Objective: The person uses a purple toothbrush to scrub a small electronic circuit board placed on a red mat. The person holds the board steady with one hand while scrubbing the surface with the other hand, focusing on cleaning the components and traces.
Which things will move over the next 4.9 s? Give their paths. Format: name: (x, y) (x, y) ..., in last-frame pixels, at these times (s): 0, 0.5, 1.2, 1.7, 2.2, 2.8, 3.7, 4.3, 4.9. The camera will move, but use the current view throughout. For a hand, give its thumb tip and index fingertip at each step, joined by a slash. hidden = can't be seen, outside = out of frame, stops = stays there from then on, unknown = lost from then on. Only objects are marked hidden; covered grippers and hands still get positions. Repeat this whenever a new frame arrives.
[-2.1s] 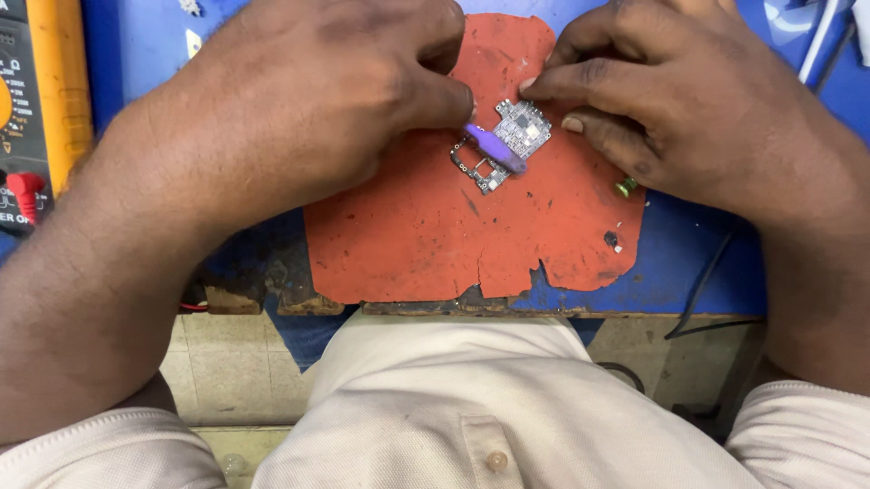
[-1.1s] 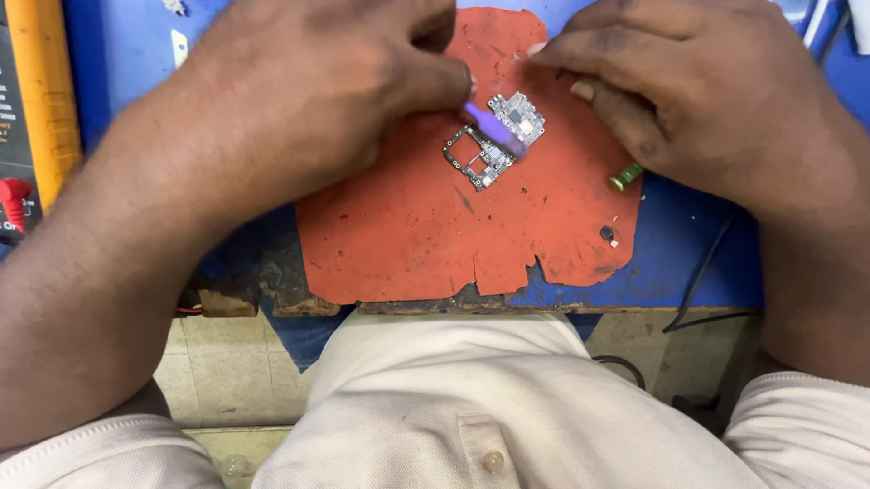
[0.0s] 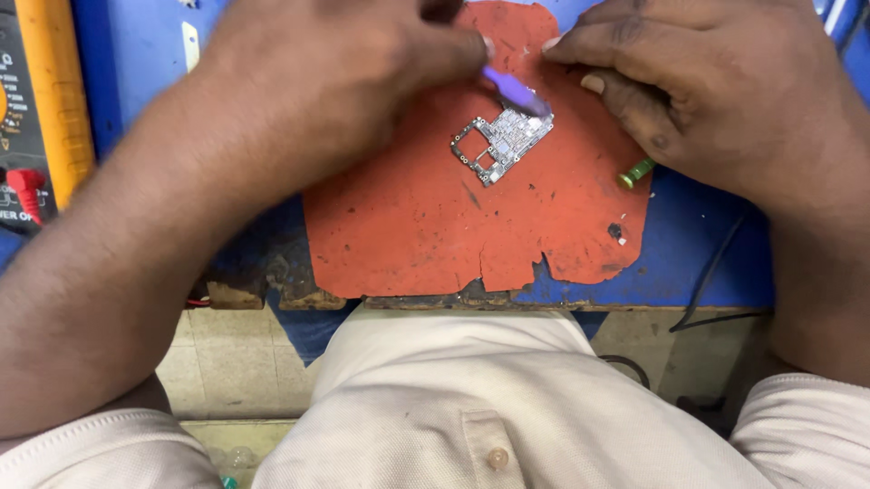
purple toothbrush: (510, 87) (520, 91) (502, 90) (492, 91) (484, 106) (493, 143) (482, 117) (504, 111) (520, 104)
left hand: (437, 78)/(469, 63) (435, 78)/(464, 67) (428, 90)/(464, 76) (412, 93)/(463, 73) (408, 105)/(454, 90) (400, 112)/(462, 89) (410, 110)/(450, 94) (416, 99)/(469, 83) (444, 83)/(478, 68)
right hand: (597, 76)/(573, 57) (599, 79)/(572, 56) (594, 91)/(563, 59) (585, 88)/(563, 62) (585, 92)/(558, 64) (581, 95)/(554, 64) (577, 98)/(552, 60) (581, 98)/(550, 61) (580, 93)/(555, 47)

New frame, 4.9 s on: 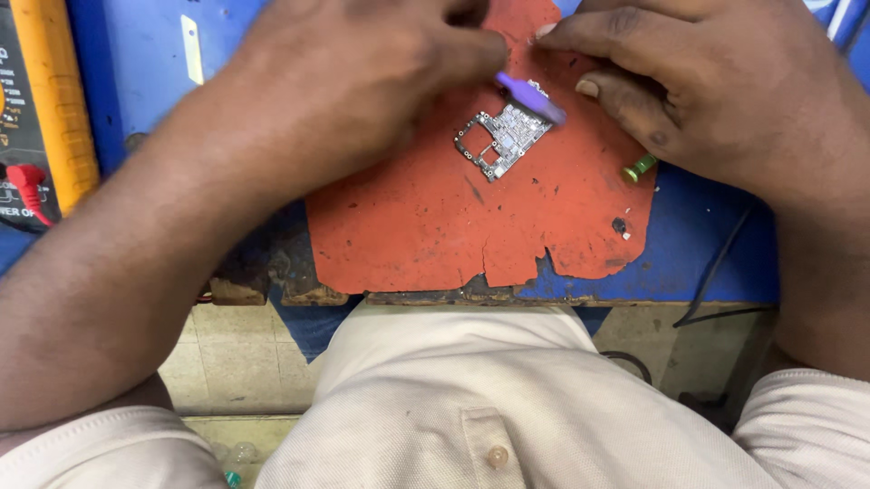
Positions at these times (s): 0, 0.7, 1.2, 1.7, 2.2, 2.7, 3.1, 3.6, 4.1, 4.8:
purple toothbrush: (525, 95) (514, 69) (534, 90) (533, 120) (504, 98) (480, 84) (498, 133) (498, 136) (492, 144) (483, 154)
left hand: (447, 73)/(482, 59) (435, 58)/(470, 49) (452, 65)/(489, 50) (445, 96)/(484, 80) (406, 46)/(430, 41) (411, 62)/(452, 50) (421, 67)/(444, 54) (445, 51)/(458, 39) (433, 67)/(439, 59) (436, 104)/(454, 94)
right hand: (586, 84)/(561, 36) (585, 81)/(562, 36) (588, 88)/(566, 40) (587, 88)/(568, 43) (588, 88)/(567, 44) (595, 73)/(574, 38) (601, 69)/(574, 57) (594, 69)/(578, 58) (590, 83)/(571, 66) (578, 96)/(546, 59)

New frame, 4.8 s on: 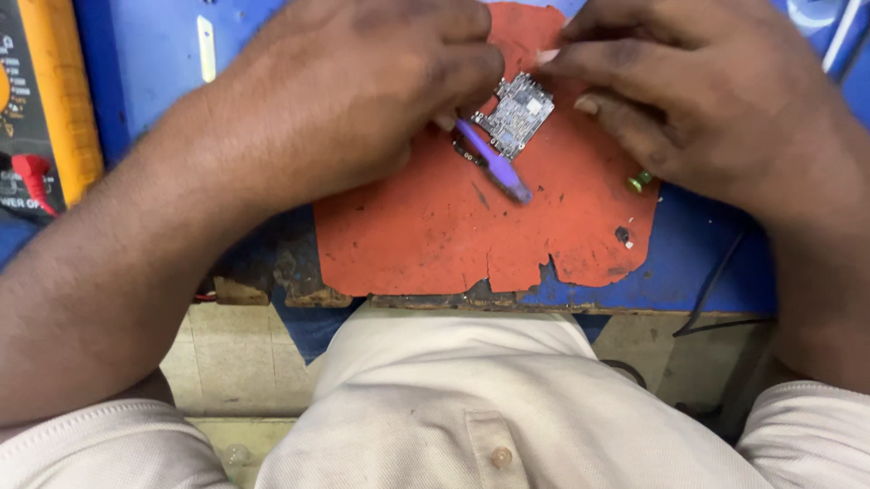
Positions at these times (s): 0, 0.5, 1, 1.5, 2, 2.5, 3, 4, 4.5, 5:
purple toothbrush: (491, 158) (500, 116) (517, 117) (480, 109) (507, 113) (489, 109) (501, 131) (490, 142) (471, 126) (525, 143)
left hand: (446, 107)/(464, 98) (429, 59)/(457, 48) (427, 112)/(445, 98) (407, 120)/(420, 102) (422, 112)/(432, 102) (404, 111)/(423, 97) (419, 131)/(424, 120) (402, 131)/(424, 125) (389, 117)/(410, 112) (428, 126)/(438, 118)
right hand: (585, 104)/(556, 66) (579, 138)/(566, 101) (574, 137)/(565, 97) (601, 108)/(562, 90) (601, 114)/(568, 94) (599, 121)/(569, 96) (601, 112)/(572, 88) (601, 126)/(573, 100) (604, 121)/(577, 98) (591, 124)/(568, 96)

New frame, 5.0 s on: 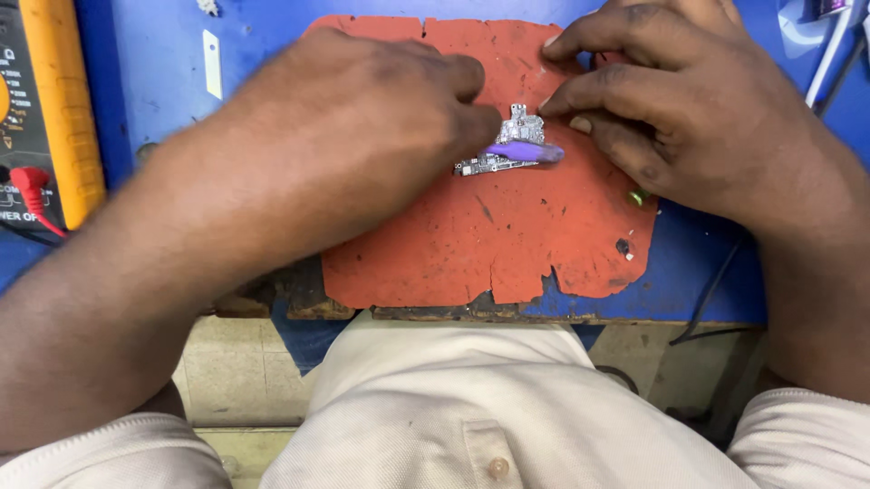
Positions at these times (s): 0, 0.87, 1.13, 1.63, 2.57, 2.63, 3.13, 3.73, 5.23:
purple toothbrush: (519, 151) (556, 102) (552, 115) (517, 135) (515, 125) (520, 124) (532, 98) (538, 94) (540, 111)
small circuit board: (499, 143) (489, 136) (489, 136) (513, 118) (488, 136) (489, 136) (492, 130) (491, 131) (489, 122)
left hand: (423, 135)/(432, 127) (459, 26)/outside (433, 52)/(442, 26) (446, 111)/(480, 89) (451, 138)/(472, 109) (447, 133)/(474, 109) (439, 119)/(476, 97) (441, 120)/(477, 103) (446, 113)/(476, 91)
right hand: (585, 131)/(561, 104) (600, 117)/(604, 92) (625, 57)/(616, 68) (629, 80)/(604, 86) (649, 79)/(625, 95) (647, 68)/(622, 87) (635, 73)/(612, 89) (659, 65)/(638, 83) (652, 72)/(625, 88)

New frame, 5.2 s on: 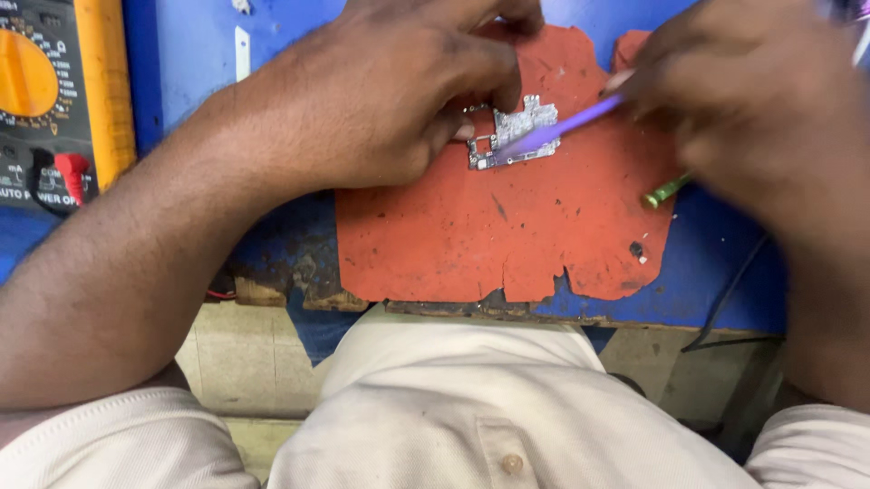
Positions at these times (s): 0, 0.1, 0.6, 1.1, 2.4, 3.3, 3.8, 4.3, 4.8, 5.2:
purple toothbrush: (560, 128) (550, 145) (555, 123) (590, 113) (585, 105) (599, 104) (554, 133) (549, 122) (580, 123) (575, 120)
small circuit board: (511, 136) (508, 141) (508, 138) (505, 142) (516, 146) stops
left hand: (470, 127)/(500, 106) (470, 130)/(498, 112) (466, 128)/(497, 112) (470, 125)/(501, 111) (448, 129)/(507, 127) (449, 138)/(504, 126) (459, 131)/(492, 121) stops
right hand: (670, 92)/(644, 107) (661, 89)/(639, 106) (663, 97)/(640, 107) (680, 81)/(652, 86) (670, 92)/(639, 80) (699, 89)/(665, 76) (673, 111)/(641, 101) (659, 117)/(620, 106) (672, 106)/(638, 95) (673, 116)/(641, 106)

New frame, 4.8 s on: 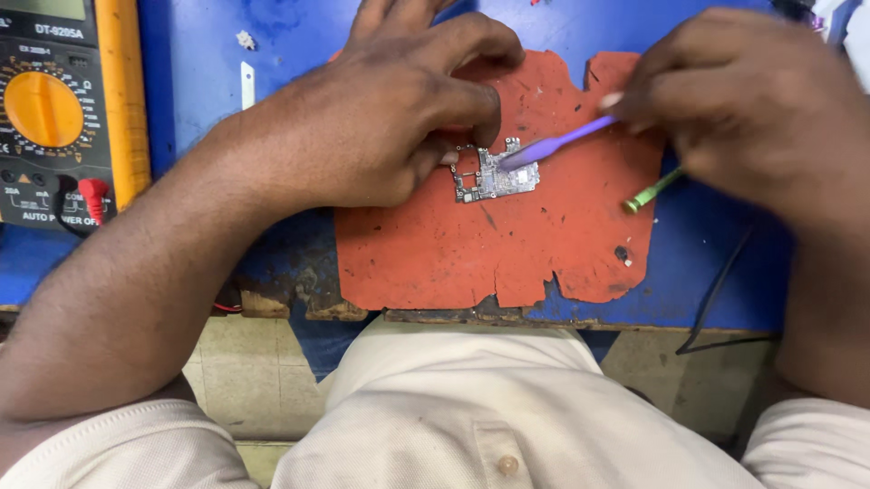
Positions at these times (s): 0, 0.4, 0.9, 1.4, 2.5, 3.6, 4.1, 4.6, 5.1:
purple toothbrush: (559, 141) (555, 139) (540, 165) (520, 161) (519, 175) (564, 136) (524, 143) (548, 131) (537, 144)
right hand: (643, 124)/(611, 115) (645, 133)/(614, 125) (646, 138)/(600, 131) (629, 146)/(595, 143) (628, 160)/(587, 144) (638, 107)/(611, 110) (632, 130)/(605, 128) (637, 130)/(611, 118) (641, 129)/(611, 122)

